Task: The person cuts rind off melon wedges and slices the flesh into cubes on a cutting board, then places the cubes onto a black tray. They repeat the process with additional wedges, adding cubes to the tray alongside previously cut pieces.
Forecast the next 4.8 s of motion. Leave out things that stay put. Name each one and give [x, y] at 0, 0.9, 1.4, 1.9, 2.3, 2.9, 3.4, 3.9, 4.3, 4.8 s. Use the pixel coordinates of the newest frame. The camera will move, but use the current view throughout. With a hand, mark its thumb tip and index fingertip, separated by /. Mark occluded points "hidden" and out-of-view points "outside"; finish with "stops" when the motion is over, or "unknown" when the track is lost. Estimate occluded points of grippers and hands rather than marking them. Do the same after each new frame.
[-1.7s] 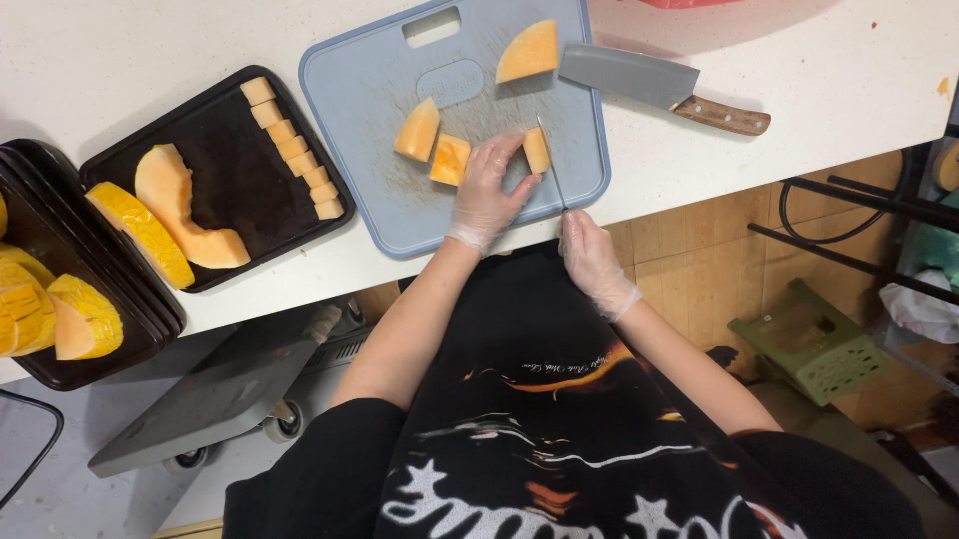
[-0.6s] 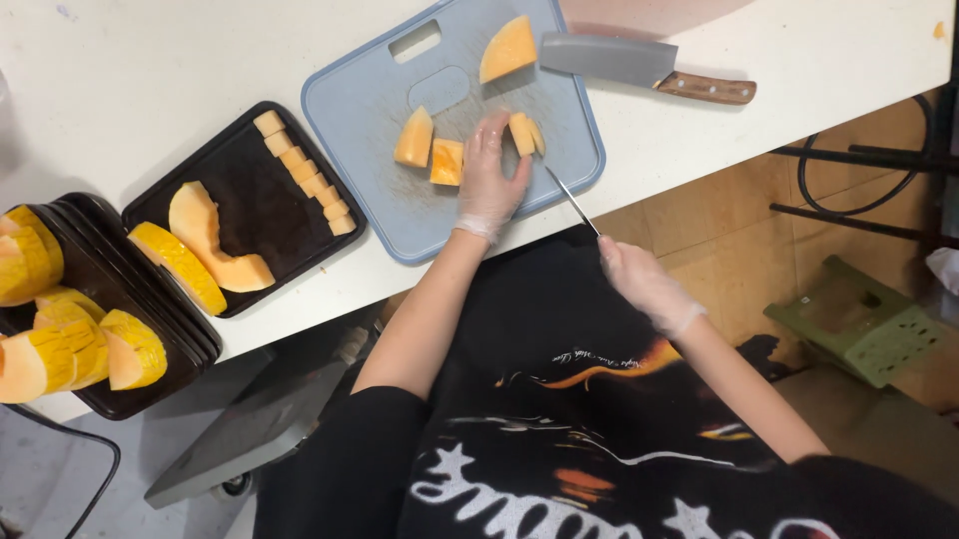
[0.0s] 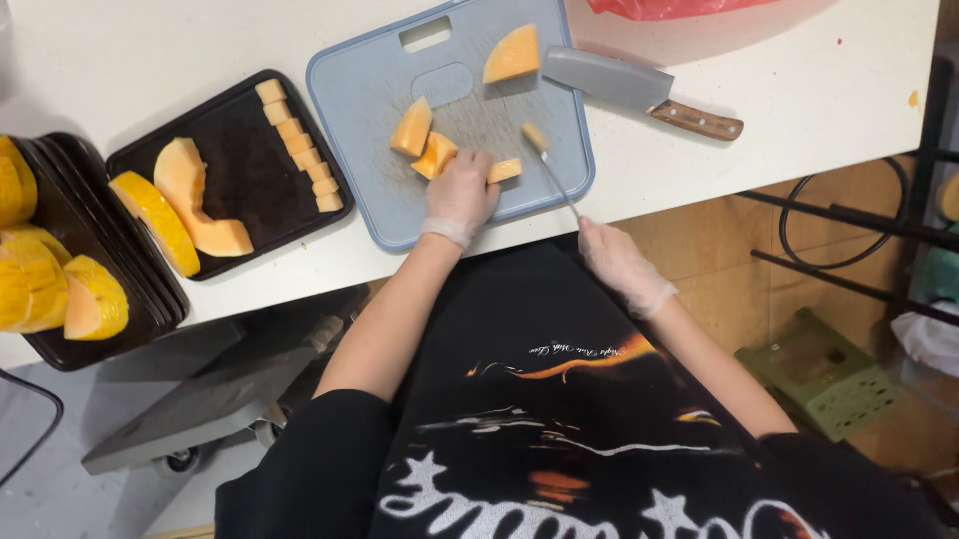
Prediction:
small black-handled knife: [563, 193] [540, 202] [538, 201] [582, 223] [599, 187] [593, 170] [558, 178] [529, 220] [537, 213] [561, 221]
small peeled melon block: [503, 171] [509, 167] [509, 169] [502, 168] [440, 181] [331, 204] [241, 123] [255, 98] stops
melon cube: hidden hidden [525, 164] [525, 164] [523, 158] hidden hidden hidden [280, 138] [282, 126]
thin melon slice: [535, 138] [546, 120] stops
left hand: [495, 187]/[488, 168] [512, 186]/[502, 165] [515, 188]/[503, 168] [503, 171]/[490, 148] [532, 179]/[520, 135] [368, 176]/[361, 173] [262, 98]/[254, 82] [295, 96]/[301, 117] [309, 144]/[304, 123] [320, 135]/[301, 115]
right hand: [586, 215]/[588, 252] [560, 233]/[564, 262] [555, 228]/[558, 245] [613, 251]/[621, 288] [627, 210]/[644, 250] [622, 190]/[643, 229] [584, 202]/[607, 244] [548, 248]/[558, 289] [554, 243]/[564, 287] [577, 250]/[586, 294]

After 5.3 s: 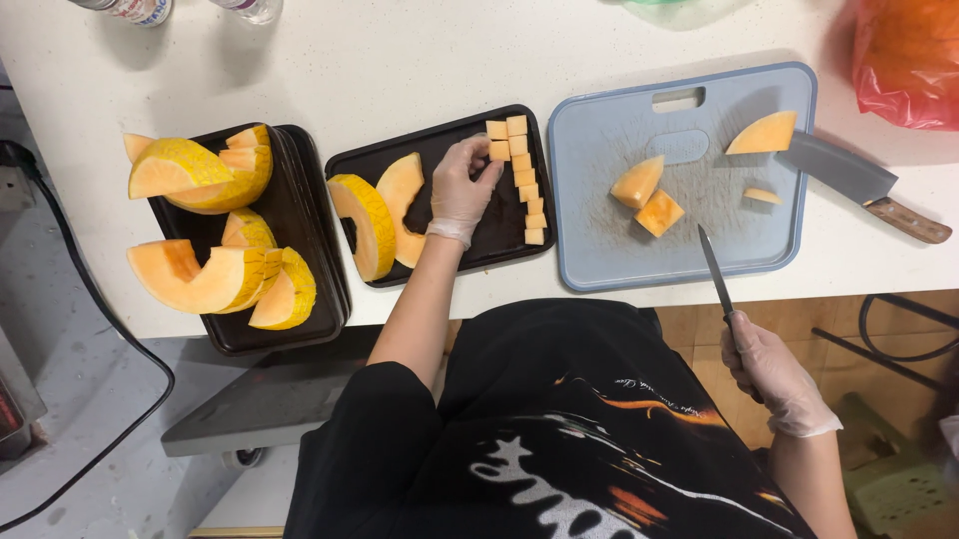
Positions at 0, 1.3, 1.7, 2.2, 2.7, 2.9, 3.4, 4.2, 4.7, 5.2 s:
small black-handled knife: [718, 280] [738, 257] [744, 277] [760, 244] [757, 217] [753, 209] [749, 213] [751, 218] [763, 224] [747, 208]
square orange melon chunk: [659, 213] [659, 213] [671, 212] [677, 223] [716, 214] [787, 232] hidden hidden outside outside
left hand: [501, 163]/[488, 139] [613, 230]/[630, 196] [656, 226]/[665, 193] [653, 192]/[659, 202] [681, 181]/[705, 196] [779, 250]/[779, 218] outside outside outside [648, 114]/[637, 78]
right hand: [737, 313]/[734, 357] [746, 296]/[730, 336] [748, 314]/[729, 346] [773, 282]/[762, 319] [777, 248]/[770, 287] [774, 243]/[768, 280] [773, 244]/[761, 278] [772, 251]/[761, 286] [779, 250]/[768, 287] [770, 239]/[756, 274]

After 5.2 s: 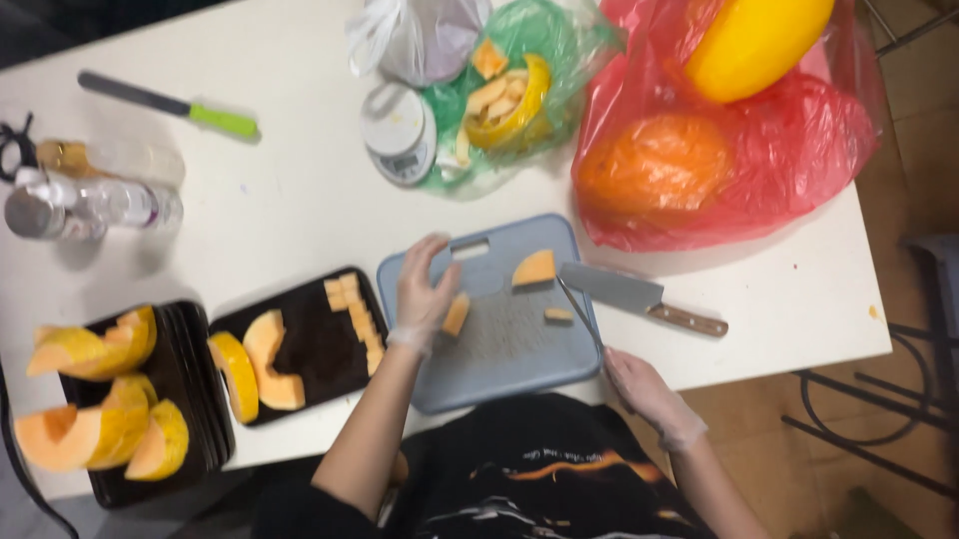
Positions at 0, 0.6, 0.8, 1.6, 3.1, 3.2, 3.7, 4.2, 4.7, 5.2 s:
small black-handled knife: [586, 322] [568, 348] [559, 364] [534, 361] [511, 366] [511, 368] [508, 372] [508, 371] [510, 368] [548, 371]
small peeled melon wedge: [456, 314] [459, 302] [468, 324] [485, 339] [487, 343] [486, 344] [488, 344] [486, 345] [485, 347] [474, 328]
tapered melon slice: hidden hidden hidden hidden hidden hidden hidden hidden [503, 343] [533, 332]
left hand: [458, 263]/[447, 239] [468, 318]/[455, 290] [468, 323]/[471, 307] [491, 347]/[493, 316] [490, 368]/[480, 353] [488, 366]/[478, 348] [489, 367]/[480, 347] [489, 365]/[478, 350] [498, 371]/[477, 344] [489, 350]/[471, 314]
right hand: [608, 348]/[609, 380] [588, 382]/[594, 413] [576, 396]/[580, 432] [545, 394]/[543, 427] [519, 396]/[512, 418] [518, 397]/[512, 421] [514, 400]/[512, 423] [513, 402]/[514, 417] [516, 397]/[521, 414] [560, 406]/[553, 442]

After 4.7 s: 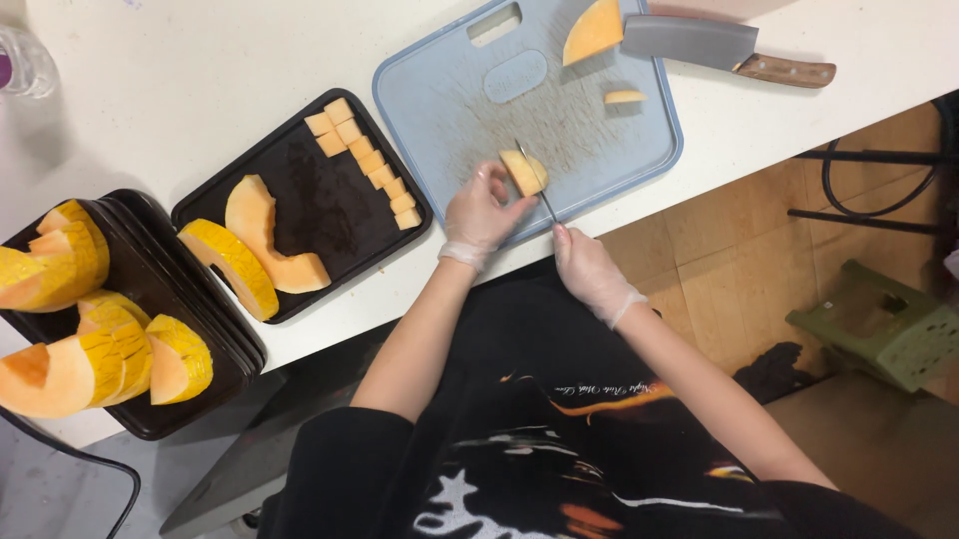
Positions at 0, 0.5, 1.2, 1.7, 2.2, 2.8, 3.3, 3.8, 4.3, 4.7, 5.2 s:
small black-handled knife: [544, 199] [592, 190] [542, 205] [546, 201] [548, 206] [532, 198] [530, 199] [548, 222] [597, 205] [595, 192] [583, 197]
small peeled melon wedge: [521, 172] [505, 149] [514, 164] [514, 164] [501, 154] [504, 165] [503, 167] [488, 145] [432, 154] [385, 162] [360, 159]
tapered melon slice: [536, 168] [576, 142] [582, 128] stops
left hand: [536, 202]/[504, 176] [521, 179]/[492, 138] [513, 187]/[499, 159] [515, 186]/[501, 159] [507, 172]/[490, 150] [507, 180]/[492, 160] [508, 182]/[494, 161] [490, 162]/[481, 131] [495, 133]/[481, 134] [384, 167]/[379, 150] [363, 175]/[357, 173]
right hand: [559, 227]/[563, 247] [612, 225]/[607, 265] [562, 241]/[560, 269] [564, 237]/[562, 261] [570, 239]/[571, 264] [549, 233]/[550, 248] [548, 233]/[549, 248] [576, 253]/[582, 272] [623, 243]/[631, 280] [619, 228]/[632, 268] [610, 232]/[621, 269]

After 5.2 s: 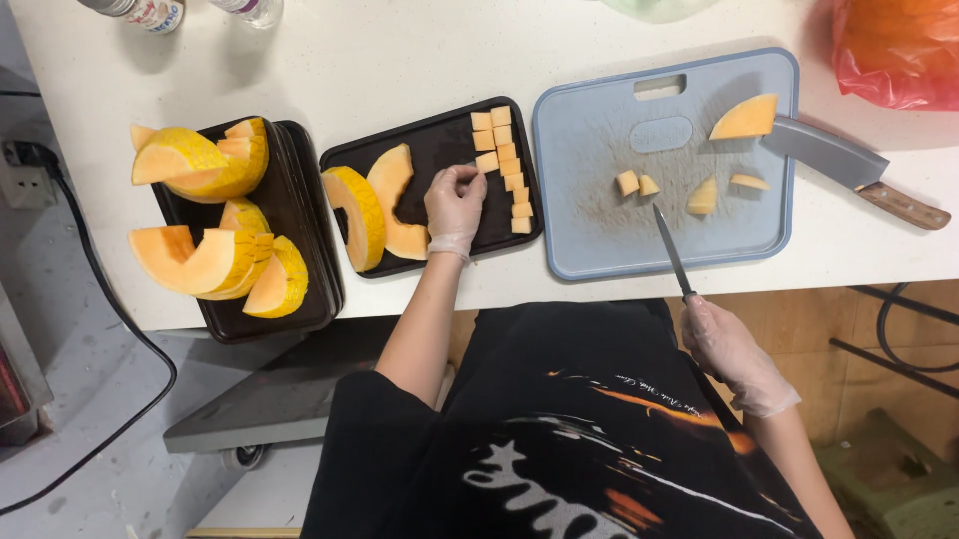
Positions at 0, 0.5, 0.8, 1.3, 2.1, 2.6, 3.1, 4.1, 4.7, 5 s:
small black-handled knife: [674, 258] [681, 260] [688, 261] [682, 259] [683, 258] [680, 260] [699, 259] [796, 211] [770, 163] [680, 154]
thin melon slice: [749, 181] [749, 181] [749, 181] [749, 181] [749, 181] [749, 181] [749, 181] [749, 181] [749, 181] [722, 179]
melon cube: [628, 183] [628, 183] [570, 190] [483, 201] [493, 195] [489, 177] [498, 176] stops
left hand: [482, 176]/[476, 173] [535, 192]/[532, 174] [621, 191]/[635, 173] [488, 200]/[478, 179] [485, 193]/[476, 202] [482, 178]/[477, 197] [508, 180]/[504, 185] [700, 200]/[738, 171] [700, 193]/[711, 170] [661, 204]/[669, 178]
right hand: [691, 296]/[689, 333] [697, 299]/[696, 340] [703, 303]/[697, 344] [699, 300]/[697, 340] [699, 300]/[697, 338] [696, 300]/[696, 339] [711, 300]/[705, 338] [786, 257]/[762, 288] [766, 199]/[764, 213] [707, 197]/[713, 177]

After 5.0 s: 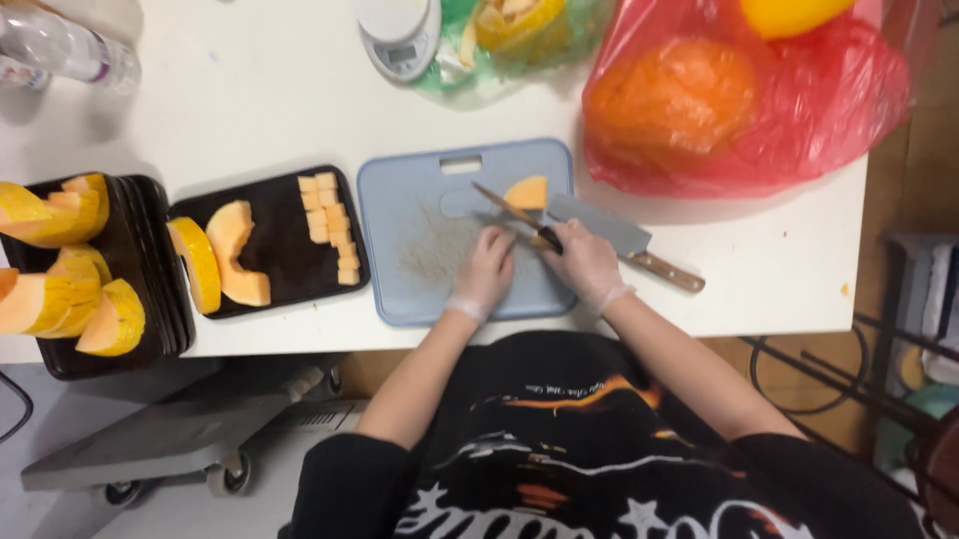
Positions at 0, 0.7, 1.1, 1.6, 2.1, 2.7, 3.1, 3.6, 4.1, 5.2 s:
small black-handled knife: [520, 216] [538, 214] outside [627, 252] [616, 278] [561, 288] [527, 284] stops
tapered melon slice: hidden [475, 237] outside hidden hidden hidden hidden hidden hidden hidden
large peeled melon wedge: [526, 193] [526, 193] [526, 193] [531, 194] [512, 247] [509, 252] [505, 257] stops
left hand: [508, 258]/[513, 235] [469, 225]/[473, 211] outside [525, 228]/[529, 178] [509, 225]/[521, 211] [516, 249]/[505, 255] [504, 288]/[509, 229] [501, 290]/[500, 234] stops
right hand: [543, 254]/[549, 237] [549, 238]/[551, 232] [585, 8]/[579, 37] [609, 279]/[599, 289] [594, 305]/[583, 316] [544, 319]/[533, 331] [529, 316]/[520, 333] [520, 315]/[512, 333] [524, 314]/[518, 329] [526, 314]/[521, 329]

